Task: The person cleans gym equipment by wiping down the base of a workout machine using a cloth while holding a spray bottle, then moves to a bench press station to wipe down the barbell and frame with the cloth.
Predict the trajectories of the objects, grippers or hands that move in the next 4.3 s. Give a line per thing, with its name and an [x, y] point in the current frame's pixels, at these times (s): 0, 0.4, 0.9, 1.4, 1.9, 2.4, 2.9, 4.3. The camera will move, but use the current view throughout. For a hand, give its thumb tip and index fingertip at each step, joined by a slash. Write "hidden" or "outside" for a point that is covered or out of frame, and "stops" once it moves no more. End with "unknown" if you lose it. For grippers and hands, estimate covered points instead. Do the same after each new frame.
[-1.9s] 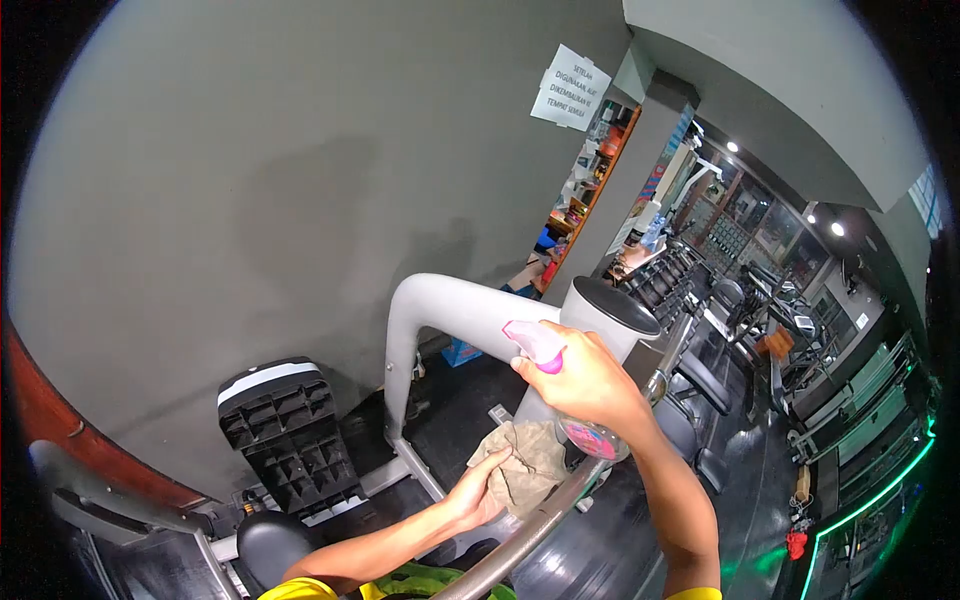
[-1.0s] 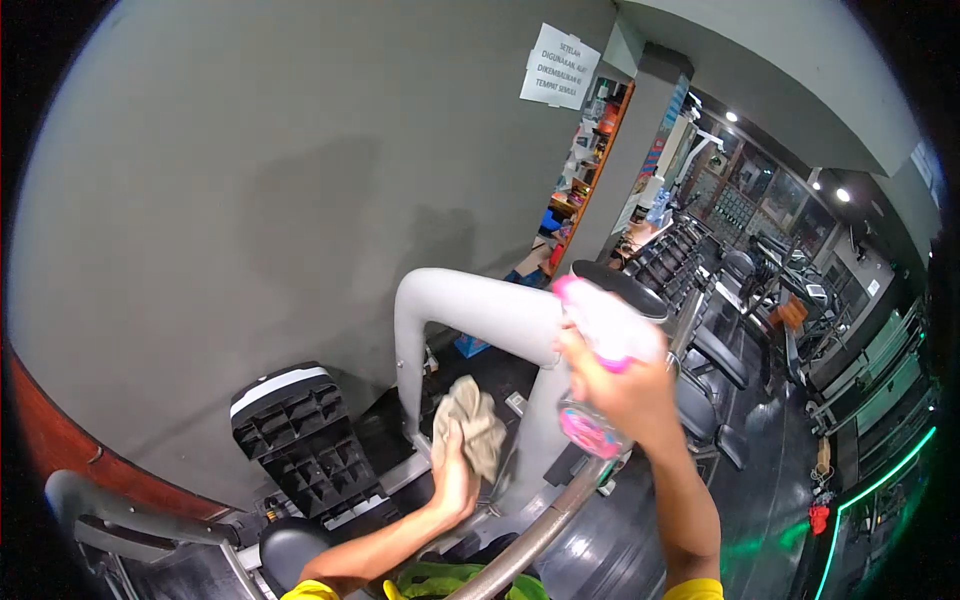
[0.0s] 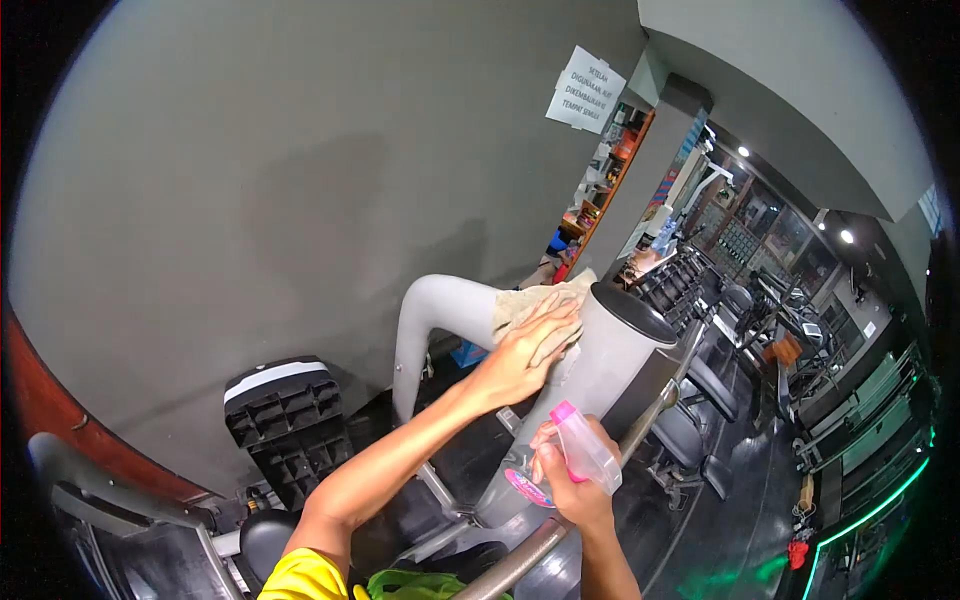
beige cloth: [537, 307] [471, 278] [501, 329] [508, 333] [456, 337] [523, 387] [524, 392] [433, 276]
left hand: [557, 352]/[583, 320] [470, 291]/[485, 275] [498, 369]/[520, 353] [528, 383]/[537, 347] [456, 375]/[477, 351] [523, 377]/[538, 380] [517, 443]/[533, 406] [430, 293]/[439, 275]
right hand: [540, 445]/[542, 434] [531, 449]/[535, 434] [532, 452]/[542, 439] [536, 450]/[544, 440] [538, 450]/[545, 437] [545, 445]/[552, 431] [575, 443]/[581, 425] [559, 450]/[566, 441]

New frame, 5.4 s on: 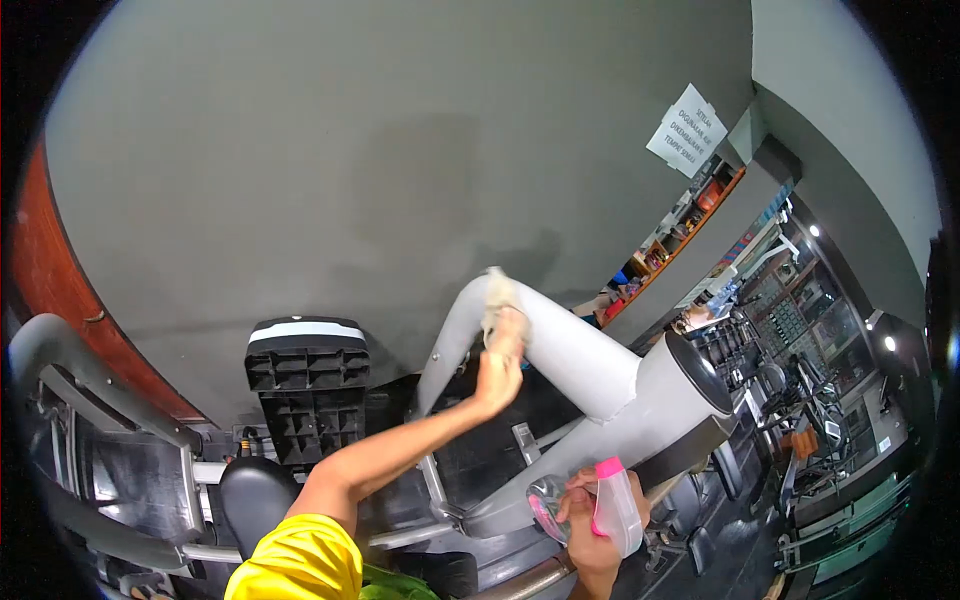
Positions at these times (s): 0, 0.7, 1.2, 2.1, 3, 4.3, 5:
beige cloth: [501, 306] [463, 335] [524, 389] [596, 342] [592, 429] [695, 394] [622, 328]
clear spray bottle with pink nozzle: [586, 507] [585, 502] [578, 501] [637, 541] outside outside outside
left hand: [517, 344]/[514, 312] [467, 325]/[459, 321] [516, 371]/[532, 371] [585, 403]/[625, 372] [583, 484]/[616, 472] [679, 442]/[727, 433] [656, 308]/[665, 288]
right hand: [571, 494]/[581, 481] [569, 484]/[575, 476] [561, 485]/[566, 477] [660, 529]/[666, 523] outside outside outside

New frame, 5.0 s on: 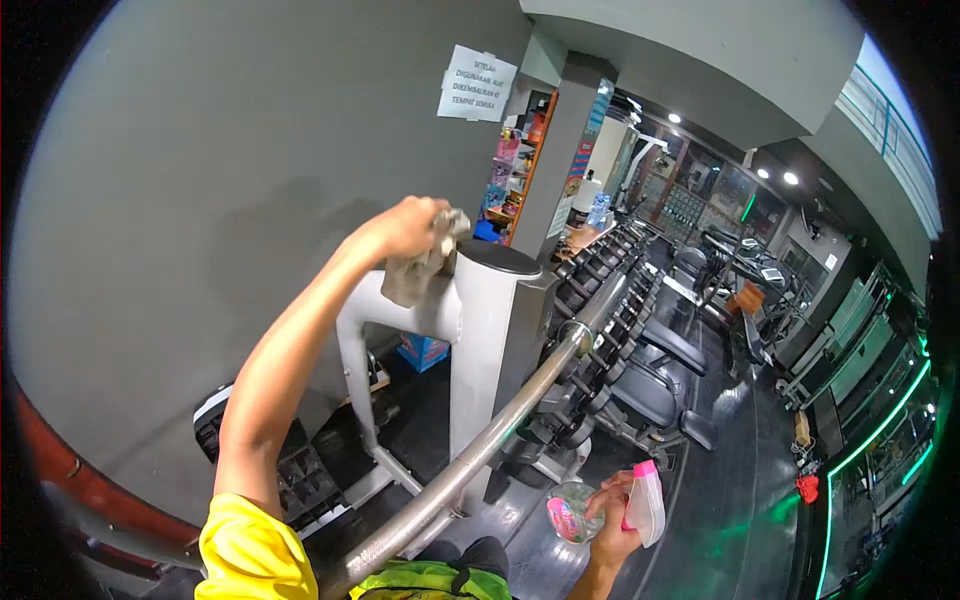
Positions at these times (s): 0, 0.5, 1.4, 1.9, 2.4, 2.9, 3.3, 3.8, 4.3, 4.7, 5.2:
beige cloth: [426, 258] [474, 265] [479, 585] [415, 522] [400, 523] [396, 442] [454, 354] [444, 368] [441, 406] [459, 358] [423, 438]
clear spray bottle with pink nozzle: [607, 510] [613, 512] [562, 536] [530, 527] [511, 547] [512, 557] [522, 556] [530, 547] stops
left hand: [441, 229]/[448, 212] [478, 180]/[487, 205] [456, 576]/[462, 563] [375, 508]/[394, 496] [363, 508]/[389, 500] [388, 446]/[381, 426] [478, 389]/[476, 355] [453, 391]/[453, 372] [458, 428]/[439, 408] [488, 389]/[485, 360] [408, 439]/[412, 427]
right hand: [613, 489]/[618, 479] [615, 490]/[614, 483] [545, 530]/[546, 520] [515, 513]/[521, 506] [499, 535]/[505, 531] [498, 547]/[503, 539] [510, 546]/[515, 538] [517, 535]/[521, 530] stops

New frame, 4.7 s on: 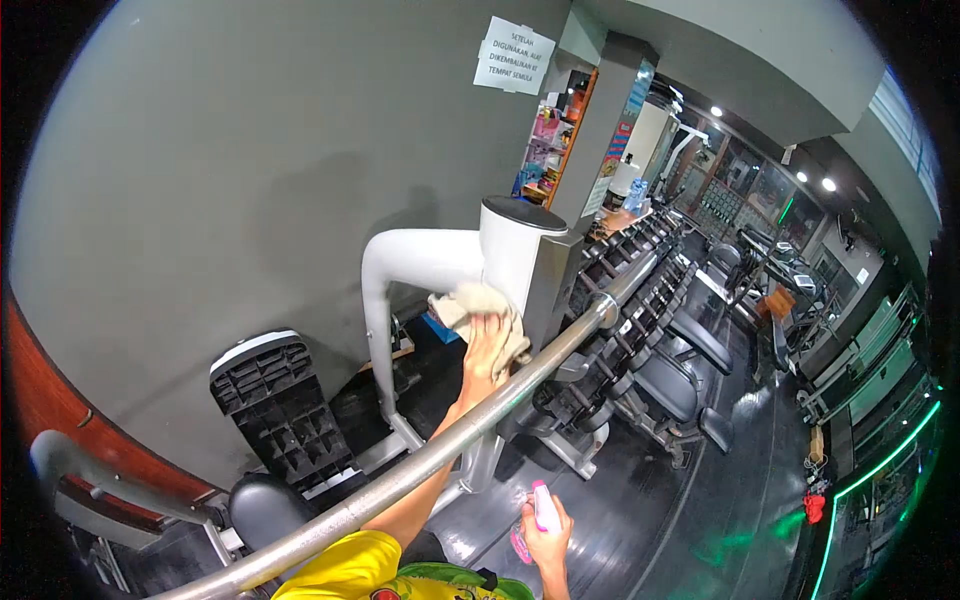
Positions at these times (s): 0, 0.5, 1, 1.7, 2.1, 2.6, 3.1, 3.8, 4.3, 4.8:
beige cloth: [480, 316] [438, 402] [484, 323] [488, 442] [453, 458] [443, 354] [480, 384] [448, 341] [462, 324] [460, 415]
left hand: [507, 352]/[506, 320] [423, 402]/[429, 391] [512, 360]/[508, 331] [485, 462]/[497, 439] [446, 465]/[450, 454] [452, 380]/[451, 354] [494, 427]/[516, 403] [457, 361]/[459, 344] [452, 317]/[459, 303] [478, 443]/[476, 424]
right hand: [524, 507]/[530, 499] [518, 510]/[524, 503] [523, 514]/[529, 507] [521, 515]/[526, 508] [510, 521]/[511, 515] [514, 498]/[516, 490] [515, 494]/[518, 486] [535, 507]/[539, 501] [531, 505]/[535, 498] [530, 501]/[533, 494]

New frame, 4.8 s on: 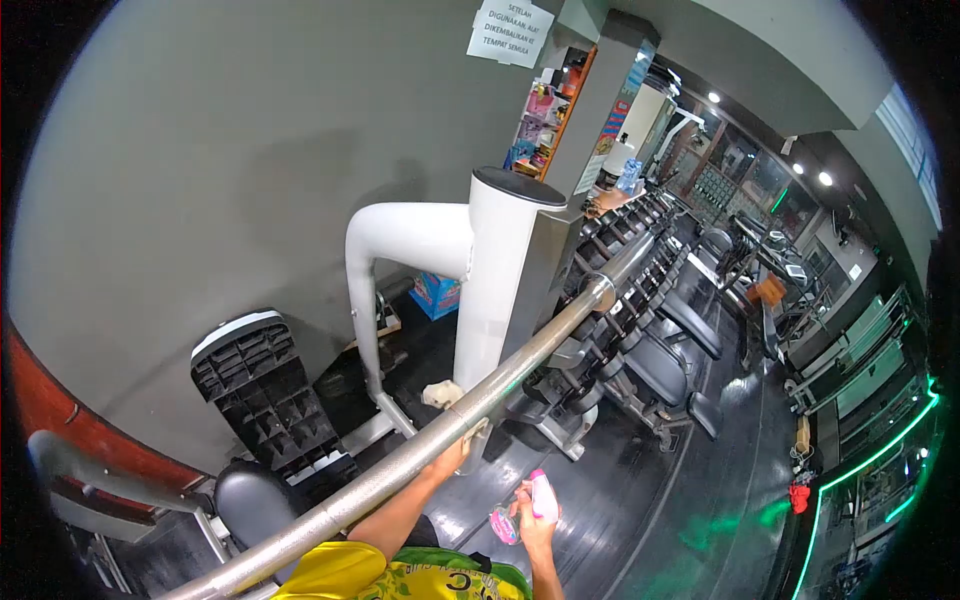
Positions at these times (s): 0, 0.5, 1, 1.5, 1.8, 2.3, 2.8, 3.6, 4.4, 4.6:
beige cloth: [447, 397] [445, 356] [445, 411] [452, 422] [463, 447] [458, 425] [465, 429] [499, 366] [473, 336] [484, 380]
clear spray bottle with pink nozzle: [526, 507] [520, 511] [518, 512] [513, 511] [510, 505] [559, 493] [590, 497] stops
left hand: [466, 427]/[464, 407] [453, 373]/[449, 354] [462, 416]/[462, 413] [466, 458]/[473, 432] [443, 438]/[443, 430] [466, 436]/[457, 423] [485, 453]/[479, 428] [523, 395]/[517, 363] [507, 377]/[498, 352] [501, 407]/[502, 373]
right hand: [521, 491]/[524, 483] [513, 497]/[517, 489] [511, 498]/[514, 491] [505, 495]/[507, 488] [502, 487]/[504, 479] [550, 481]/[550, 472] [577, 489]/[575, 481] [566, 489]/[564, 481] unknown

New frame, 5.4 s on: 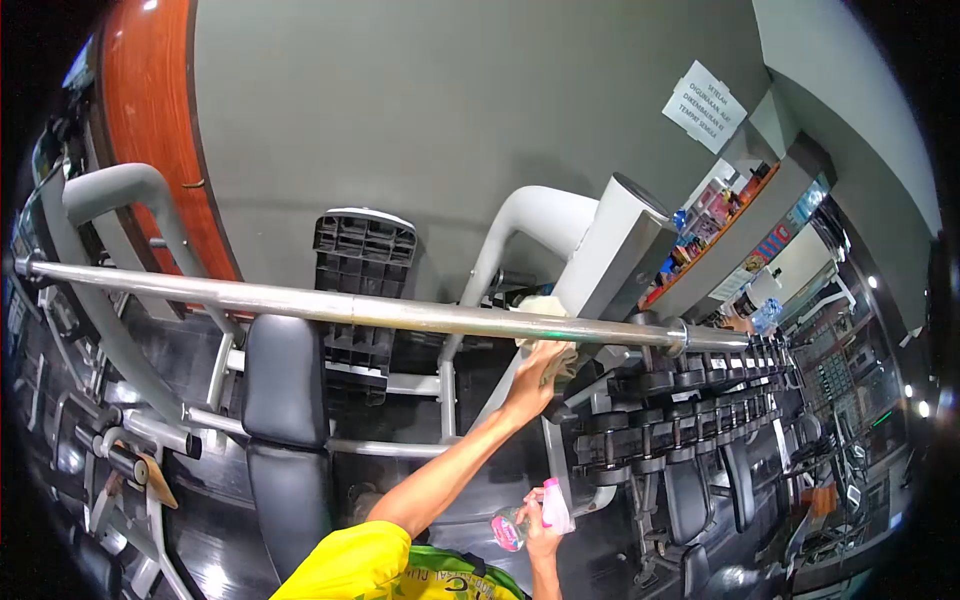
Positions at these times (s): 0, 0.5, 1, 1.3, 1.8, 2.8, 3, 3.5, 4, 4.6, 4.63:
beige cloth: [545, 330] [502, 367] [555, 269] [539, 301] [498, 372] [504, 368] [524, 370] [493, 394] [510, 402] [503, 377] [501, 383]
clear spray bottle with pink nozzle: [534, 517] [532, 509] [535, 507] [532, 499] [530, 510] [524, 517] [523, 516] [529, 520] [554, 523] [549, 534] [549, 535]
left hand: [556, 368]/[565, 342] [497, 356]/[499, 346] [558, 266]/[565, 264] [536, 305]/[540, 298] [503, 364]/[504, 363] [517, 386]/[520, 369] [532, 412]/[539, 385] [490, 389]/[489, 377] [517, 429]/[525, 407] [513, 415]/[517, 387] [509, 419]/[515, 391]
right hand: [530, 499]/[534, 492] [531, 491]/[535, 484] [534, 491]/[538, 485] [532, 482]/[535, 477] [530, 493]/[533, 488] [522, 501]/[525, 492] [518, 500]/[521, 493] [524, 504]/[527, 496] [555, 506]/[557, 499] [549, 518]/[552, 510] [550, 518]/[553, 511]

